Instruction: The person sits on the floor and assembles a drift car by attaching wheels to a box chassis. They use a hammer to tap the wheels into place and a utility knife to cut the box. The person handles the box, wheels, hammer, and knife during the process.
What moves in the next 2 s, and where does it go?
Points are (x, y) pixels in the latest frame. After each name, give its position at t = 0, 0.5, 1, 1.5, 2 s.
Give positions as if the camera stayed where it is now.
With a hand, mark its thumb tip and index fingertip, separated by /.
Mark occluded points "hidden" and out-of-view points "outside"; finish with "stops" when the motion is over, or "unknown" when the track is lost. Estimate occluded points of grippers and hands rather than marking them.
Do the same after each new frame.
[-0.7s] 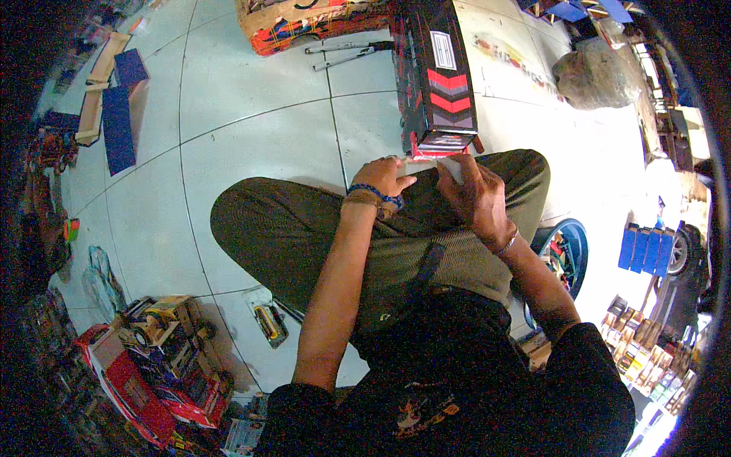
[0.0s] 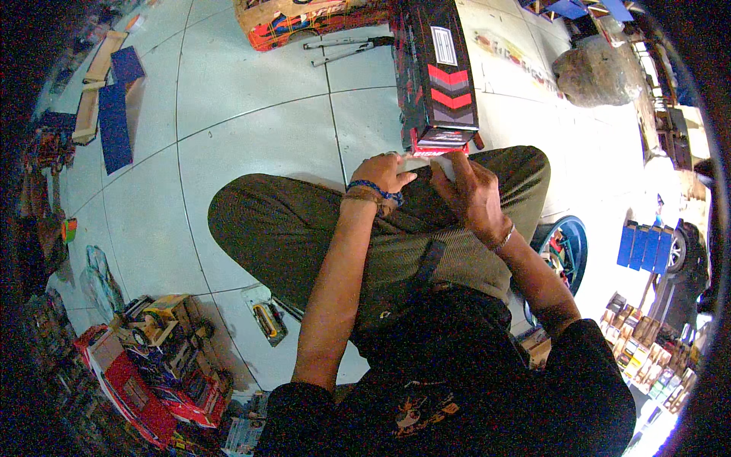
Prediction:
small white glue bottle: (445, 167) (443, 172) (443, 172) (486, 179) (524, 165)
left hand: (414, 177)/(397, 161) (416, 178)/(396, 160) (407, 182)/(398, 161) (387, 120)/(362, 110) (476, 116)/(417, 56)
right hand: (438, 174)/(445, 158) (436, 180)/(442, 165) (435, 180)/(442, 166) (480, 183)/(489, 170) (524, 158)/(523, 155)

